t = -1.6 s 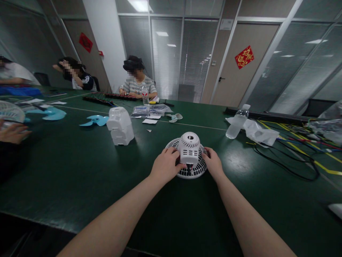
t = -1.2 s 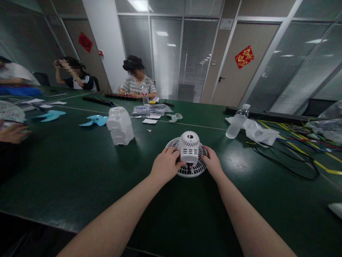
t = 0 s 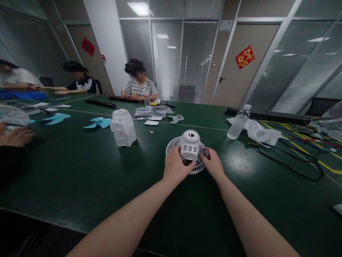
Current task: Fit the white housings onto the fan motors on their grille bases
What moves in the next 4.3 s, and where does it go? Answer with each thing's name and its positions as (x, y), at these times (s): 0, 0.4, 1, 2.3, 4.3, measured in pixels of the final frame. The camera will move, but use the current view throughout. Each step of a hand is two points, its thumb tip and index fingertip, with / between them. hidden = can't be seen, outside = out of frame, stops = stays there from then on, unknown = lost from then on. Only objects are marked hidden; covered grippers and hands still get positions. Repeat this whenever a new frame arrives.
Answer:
white fan grille base with black motor: (186, 158) (186, 158) (187, 158) (111, 163) (90, 170)
white vented motor housing: (190, 145) (188, 145) (185, 144) (96, 150) hidden
left hand: (192, 161)/(181, 147) (193, 161)/(179, 144) (188, 158)/(176, 141) (109, 164)/(74, 156) unknown
right hand: (202, 155)/(203, 148) (201, 153)/(203, 150) (206, 152)/(206, 154) stops

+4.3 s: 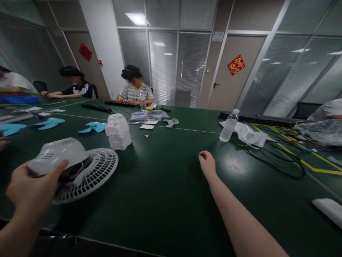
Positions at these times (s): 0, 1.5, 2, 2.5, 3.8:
white vented motor housing: hidden (112, 118) (114, 118) hidden (184, 118)
stack of white motor housings: (118, 132) (118, 132) (124, 133) hidden (188, 134)

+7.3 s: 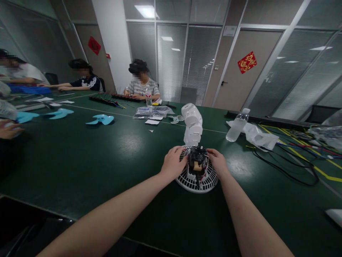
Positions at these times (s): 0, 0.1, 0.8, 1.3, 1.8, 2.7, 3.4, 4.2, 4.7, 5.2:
white vented motor housing: (191, 114) (191, 114) (191, 114) (192, 115) (191, 116) (196, 152) stops
left hand: (187, 156)/(187, 150) (187, 154)/(187, 148) (183, 149)/(183, 147) (199, 118)/(181, 111) (196, 131)/(176, 111) (196, 169)/(183, 140) (191, 176)/(184, 140) (190, 173)/(185, 140) (190, 171)/(187, 144) (189, 174)/(187, 144)
right hand: (207, 153)/(204, 151) (207, 154)/(205, 151) (207, 155)/(202, 150) (206, 155)/(202, 150) (206, 155)/(201, 150) (207, 151)/(208, 137) (194, 168)/(205, 137) (197, 168)/(206, 138) stops

